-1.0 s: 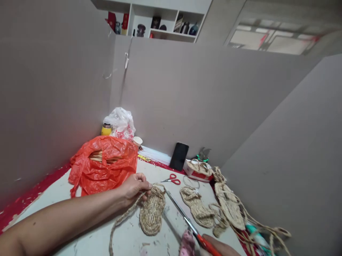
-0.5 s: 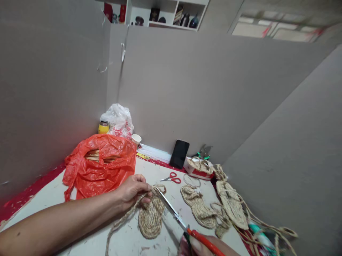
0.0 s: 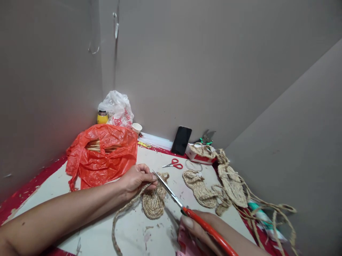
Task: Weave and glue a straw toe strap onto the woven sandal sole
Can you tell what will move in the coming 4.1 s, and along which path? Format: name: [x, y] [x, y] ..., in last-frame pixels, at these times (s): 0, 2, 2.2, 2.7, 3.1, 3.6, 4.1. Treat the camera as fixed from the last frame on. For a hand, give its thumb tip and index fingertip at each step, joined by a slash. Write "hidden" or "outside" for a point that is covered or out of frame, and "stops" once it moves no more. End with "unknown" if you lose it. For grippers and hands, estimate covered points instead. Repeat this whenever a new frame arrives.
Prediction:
woven straw sandal sole: [154, 198] [154, 198] [155, 197] [156, 199] [155, 186] [155, 192] [157, 197]
large scissors with red and green handles: [184, 210] outside hidden hidden hidden hidden hidden
long braided straw rope: [115, 220] [113, 232] stops
left hand: [158, 178]/[148, 173] [145, 185]/[141, 186] [149, 192]/[144, 191] [150, 190]/[148, 188] [153, 180]/[156, 180] [157, 182]/[158, 183] [159, 186]/[158, 185]
right hand: [180, 217]/[187, 236] [240, 233]/[233, 221] [180, 192]/[173, 179] [157, 176]/[153, 175] [167, 176]/[162, 175] [166, 179]/[164, 181] [167, 180]/[168, 185]

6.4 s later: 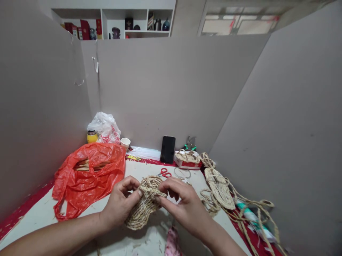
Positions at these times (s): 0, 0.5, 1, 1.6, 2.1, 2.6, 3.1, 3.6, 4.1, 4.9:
woven straw sandal sole: [145, 203] [145, 203] [145, 205] [145, 203] [146, 204] [145, 207] [144, 208] [144, 207] [140, 198] [142, 228]
left hand: [143, 191]/[140, 193] [144, 192]/[141, 192] [143, 194]/[142, 196] [142, 195]/[143, 197] [144, 195]/[143, 197] [145, 195]/[143, 197] [145, 195]/[142, 196] [144, 194]/[140, 196] [136, 187]/[131, 187] [144, 214]/[146, 218]
right hand: [162, 195]/[161, 197] [165, 199]/[155, 191] [162, 199]/[157, 201] [156, 196]/[158, 202] [161, 203]/[159, 198] [160, 205]/[159, 198] [157, 201]/[157, 197] [155, 204]/[153, 192] [187, 179]/[182, 174] [149, 216]/[143, 211]

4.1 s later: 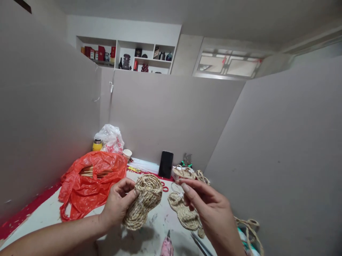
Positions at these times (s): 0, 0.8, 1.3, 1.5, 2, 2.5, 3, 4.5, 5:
woven straw sandal sole: [143, 201] [142, 229] [140, 224] [141, 222] [142, 222] [141, 238] [140, 239] [140, 235] [141, 239]
left hand: [140, 191]/[136, 191] [144, 218]/[146, 221] [145, 212]/[148, 213] [145, 211]/[147, 210] [144, 210]/[147, 209] [140, 215]/[145, 214] [147, 211]/[144, 211] [141, 212]/[144, 205] [140, 224]/[141, 226]
right hand: [182, 186]/[178, 184] [149, 218]/[144, 213] [152, 209]/[149, 208] [155, 207]/[151, 208] [159, 212]/[153, 213] [150, 217]/[148, 222] [149, 215]/[146, 217] [150, 213]/[148, 220] [150, 217]/[150, 222]

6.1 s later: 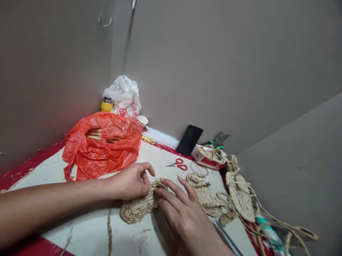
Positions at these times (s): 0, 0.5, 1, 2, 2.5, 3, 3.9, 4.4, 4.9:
woven straw sandal sole: [142, 204] [141, 205] [143, 204] [145, 207] [146, 204] [145, 205] [145, 208] [142, 214] [140, 225]
left hand: [146, 191]/[154, 179] [150, 193]/[154, 180] [149, 191]/[151, 179] [150, 193]/[154, 183] [150, 191]/[151, 182] [150, 190]/[150, 181] [149, 192]/[152, 182] [149, 195]/[153, 184] [145, 204]/[155, 190]
right hand: [163, 201]/[155, 204] [162, 206]/[152, 205] [163, 205]/[153, 207] [164, 205]/[153, 203] [164, 201]/[155, 204] [165, 202]/[155, 206] [166, 192]/[158, 193] [157, 190]/[159, 201] [154, 202]/[155, 213]

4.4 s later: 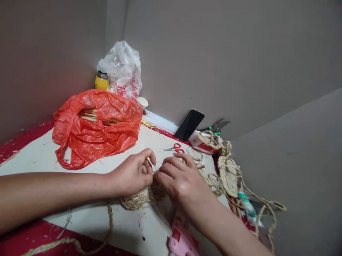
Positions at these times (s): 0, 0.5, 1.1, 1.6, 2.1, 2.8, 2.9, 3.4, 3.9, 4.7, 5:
woven straw sandal sole: [143, 196] [140, 206] [142, 203] [141, 204] [131, 199] [144, 170] [146, 174] [148, 188] [188, 176] [203, 150] [243, 152]
left hand: [149, 178]/[154, 168] [145, 187]/[156, 173] [146, 185]/[154, 174] [145, 188]/[152, 177] [147, 184]/[154, 171] [161, 153]/[157, 151] [161, 155]/[158, 151] [162, 158]/[153, 156] [185, 156]/[184, 155] [201, 140]/[197, 146] [227, 150]/[215, 157]
right hand: [158, 173]/[160, 183] [156, 185]/[156, 195] [162, 186]/[155, 181] [162, 188]/[157, 190] [161, 179]/[156, 182] [175, 153]/[168, 157] [180, 153]/[170, 158] [195, 172]/[183, 165] [197, 205]/[177, 179] [259, 202]/[249, 195] [274, 167]/[261, 160]

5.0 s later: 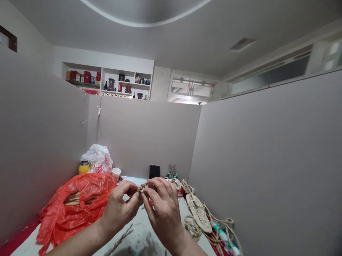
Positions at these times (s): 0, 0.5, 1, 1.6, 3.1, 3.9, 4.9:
woven straw sandal sole: [141, 192] [126, 245] [124, 250] [124, 252] [127, 242] [128, 222] [129, 229]
left hand: [139, 193]/[138, 198] [134, 227]/[134, 224] [128, 233]/[129, 222] [128, 234]/[130, 224] [130, 232]/[133, 223] [130, 212]/[129, 208] [131, 211]/[132, 211]
right hand: [147, 194]/[142, 193] [139, 225]/[136, 228] [137, 233]/[133, 240] [136, 232]/[132, 234] [135, 228]/[135, 232] [146, 220]/[142, 212] [157, 206]/[155, 195]

